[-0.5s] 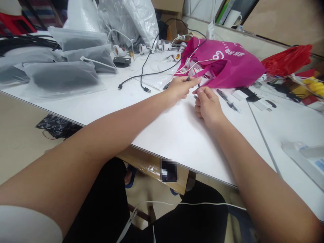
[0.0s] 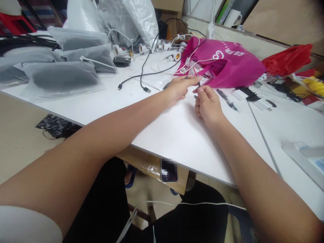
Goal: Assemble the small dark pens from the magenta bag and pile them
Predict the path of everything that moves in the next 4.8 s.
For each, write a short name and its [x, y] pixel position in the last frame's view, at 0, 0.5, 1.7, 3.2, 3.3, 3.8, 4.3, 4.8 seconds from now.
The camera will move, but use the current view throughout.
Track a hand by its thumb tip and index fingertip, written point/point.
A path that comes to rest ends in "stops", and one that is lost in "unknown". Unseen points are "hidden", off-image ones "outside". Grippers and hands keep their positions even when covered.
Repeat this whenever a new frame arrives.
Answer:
gray pen with clear barrel: [200, 89] hidden hidden hidden hidden hidden [207, 97] [201, 86]
gray pen grip section: [186, 78] [170, 65] hidden hidden hidden hidden hidden hidden
thin dark pen refill: [199, 84] [182, 76] hidden hidden hidden hidden hidden hidden
left hand: [204, 74]/[198, 81] [184, 61]/[182, 70] [174, 89]/[176, 82] [175, 91]/[176, 85] [174, 90]/[175, 85] [174, 87]/[175, 83] [196, 72]/[193, 79] [205, 90]/[207, 91]
right hand: [194, 83]/[196, 93] [194, 85]/[196, 95] [196, 85]/[198, 95] [200, 86]/[201, 93] [199, 85]/[201, 93] [200, 86]/[201, 93] [209, 91]/[212, 92] [201, 91]/[202, 91]

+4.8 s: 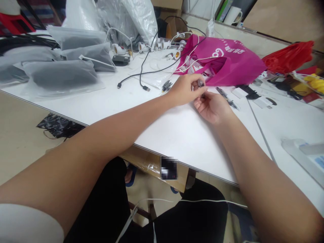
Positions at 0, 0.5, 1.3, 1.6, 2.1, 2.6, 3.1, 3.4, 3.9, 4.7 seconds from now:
gray pen with clear barrel: [200, 84] [199, 87] [197, 92] [192, 88] hidden hidden hidden hidden hidden hidden
right hand: [200, 90]/[201, 89] [198, 93]/[201, 91] [196, 89]/[194, 93] [193, 90]/[193, 92] [196, 92]/[195, 91] [196, 93]/[196, 91] [195, 92]/[197, 91] [195, 92]/[196, 91] [195, 92]/[196, 91] [202, 91]/[202, 91]

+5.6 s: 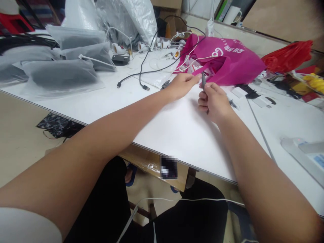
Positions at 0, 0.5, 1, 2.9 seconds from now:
gray pen grip section: [204, 78] [202, 78] [200, 75] [183, 80]
left hand: [200, 74]/[194, 86] [206, 66]/[207, 78] [208, 74]/[203, 81] [192, 67]/[190, 72]
right hand: [198, 82]/[204, 88] [194, 70]/[197, 91] [195, 75]/[196, 90] [192, 79]/[197, 91]

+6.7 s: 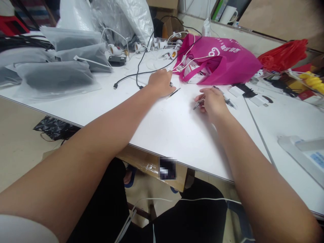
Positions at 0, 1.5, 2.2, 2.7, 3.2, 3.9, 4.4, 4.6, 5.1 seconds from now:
gray pen with clear barrel: [225, 99] hidden [222, 95] [228, 92] [243, 75] [202, 81] [194, 86] [194, 86] [195, 82]
gray pen grip section: hidden hidden [214, 91] [223, 86] [258, 57] [200, 71] [194, 81] [193, 81] [193, 72]
left hand: [174, 88]/[173, 79] [174, 90]/[174, 82] [171, 91]/[173, 85] [175, 91]/[177, 84] [173, 91]/[177, 86] [197, 60]/[197, 74] [199, 62]/[203, 75] [198, 66]/[197, 77] [204, 67]/[203, 76]

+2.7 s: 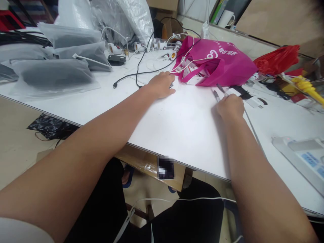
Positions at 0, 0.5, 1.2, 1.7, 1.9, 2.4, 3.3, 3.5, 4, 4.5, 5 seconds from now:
gray pen with clear barrel: [225, 94] [240, 77] [200, 82] [193, 87] [193, 87] [194, 83] [196, 82] [195, 82] [197, 82] [196, 81] [194, 88]
gray pen grip section: [220, 88] [254, 61] [199, 73] [193, 82] [192, 82] [192, 73] [194, 73] [193, 73] [196, 72] [194, 72] [171, 65]
left hand: [174, 92]/[176, 84] [172, 92]/[176, 87] [196, 62]/[196, 75] [199, 64]/[202, 76] [197, 68]/[196, 78] [202, 69]/[202, 77] [199, 74]/[199, 81] [205, 69]/[194, 82] [206, 77]/[200, 78] [203, 73]/[199, 79] [177, 53]/[171, 56]
right hand: [225, 100]/[226, 100] [187, 81]/[189, 89] [194, 76]/[198, 88] [185, 77]/[191, 92] [185, 77]/[191, 93] [187, 77]/[193, 91] [192, 74]/[194, 91] [190, 76]/[194, 90] [192, 75]/[194, 89] [190, 75]/[194, 90] [186, 80]/[191, 93]

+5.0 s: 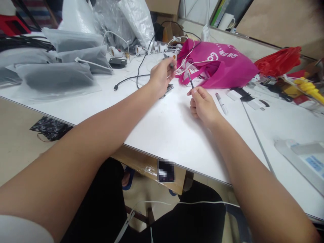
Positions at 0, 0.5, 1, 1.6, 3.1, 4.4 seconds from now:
gray pen grip section: [171, 68] [185, 77] [179, 76] [179, 76] [175, 72] [170, 86]
thin dark pen refill: [191, 81] [196, 83] [196, 82] [195, 83] [179, 90] hidden
left hand: [177, 56]/[171, 59] [202, 71]/[196, 79] [199, 68]/[196, 75] [197, 75]/[197, 77] [185, 76]/[180, 80] [171, 95]/[174, 84]
right hand: [186, 83]/[192, 95] [189, 79]/[194, 93] [190, 79]/[193, 93] [190, 78]/[192, 94] [193, 85]/[195, 95] [196, 84]/[198, 94]

